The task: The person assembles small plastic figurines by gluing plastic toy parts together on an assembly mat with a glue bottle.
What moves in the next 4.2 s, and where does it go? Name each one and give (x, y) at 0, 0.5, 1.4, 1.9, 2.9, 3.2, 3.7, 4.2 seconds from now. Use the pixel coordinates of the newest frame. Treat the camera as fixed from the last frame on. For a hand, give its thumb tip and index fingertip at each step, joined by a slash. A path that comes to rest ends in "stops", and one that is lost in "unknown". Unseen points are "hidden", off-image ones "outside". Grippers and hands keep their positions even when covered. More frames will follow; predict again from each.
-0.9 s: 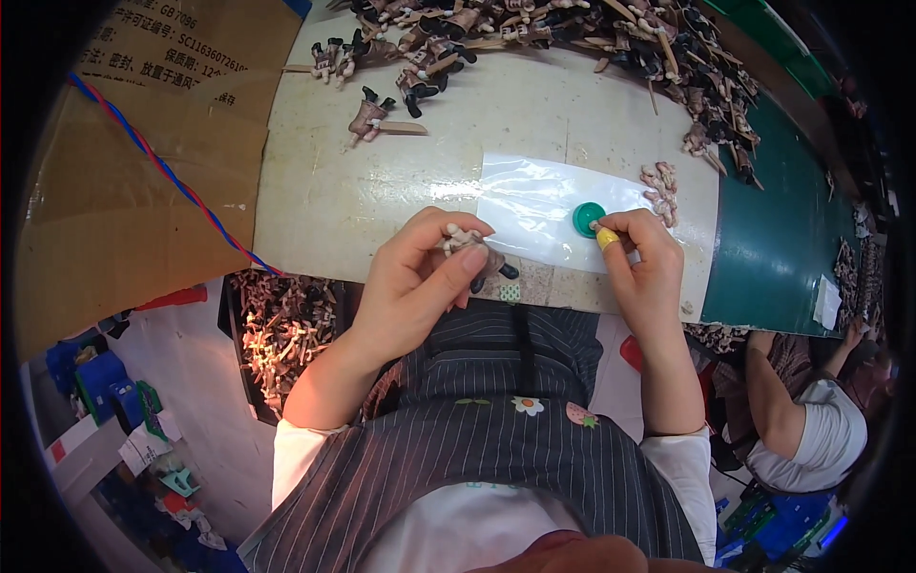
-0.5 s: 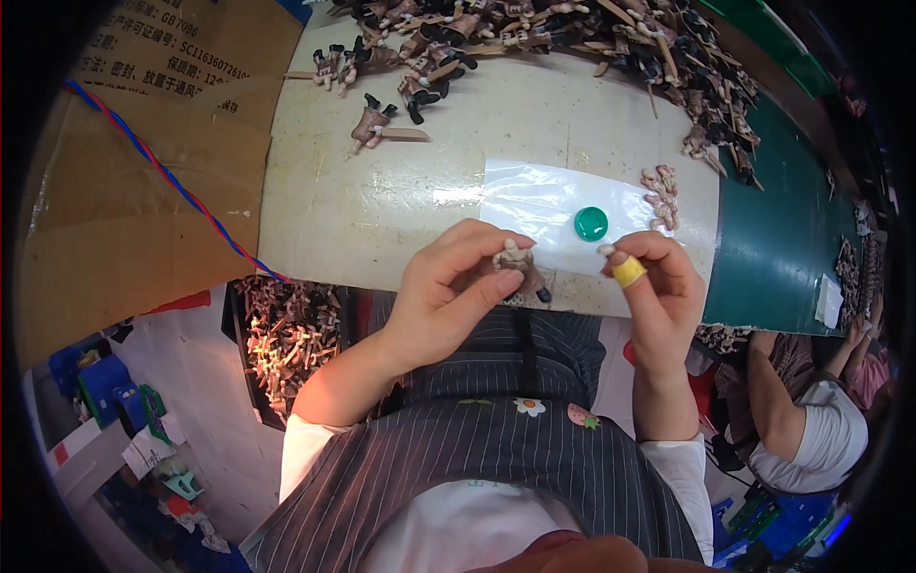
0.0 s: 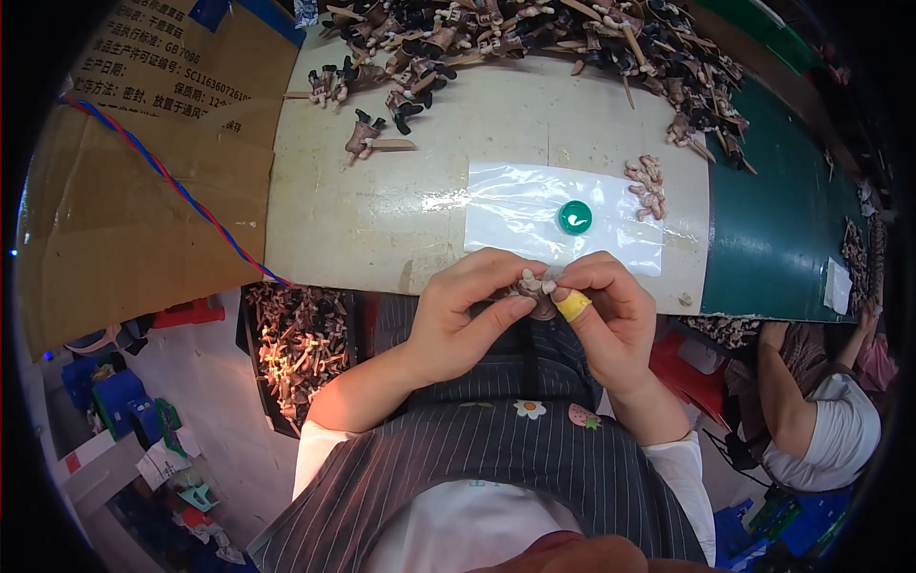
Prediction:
brown plastic figurine with black boots: (537, 294) (534, 302) (530, 341) hidden hidden hidden hidden hidden
brown plastic figurine with black boots and sword: (364, 138) (364, 138) (364, 138) (364, 138) (352, 146) (328, 179) (428, 243) (475, 259)
small beige figurine arm: hidden hidden hidden hidden hidden (678, 187) (592, 226) (584, 224)
left hand: (526, 303)/(540, 268) (525, 309)/(535, 275) (517, 354)/(537, 319) (304, 347)/(294, 333) (374, 152)/(345, 139) (335, 195)/(321, 157) (430, 247)/(431, 210) (473, 273)/(471, 232)
right hand: (570, 296)/(567, 280) (560, 309)/(558, 299) (543, 331)/(523, 310) (693, 175)/(690, 174) (690, 202)/(686, 190) (695, 208)/(686, 184) (615, 240)/(606, 227) (607, 240)/(596, 228)

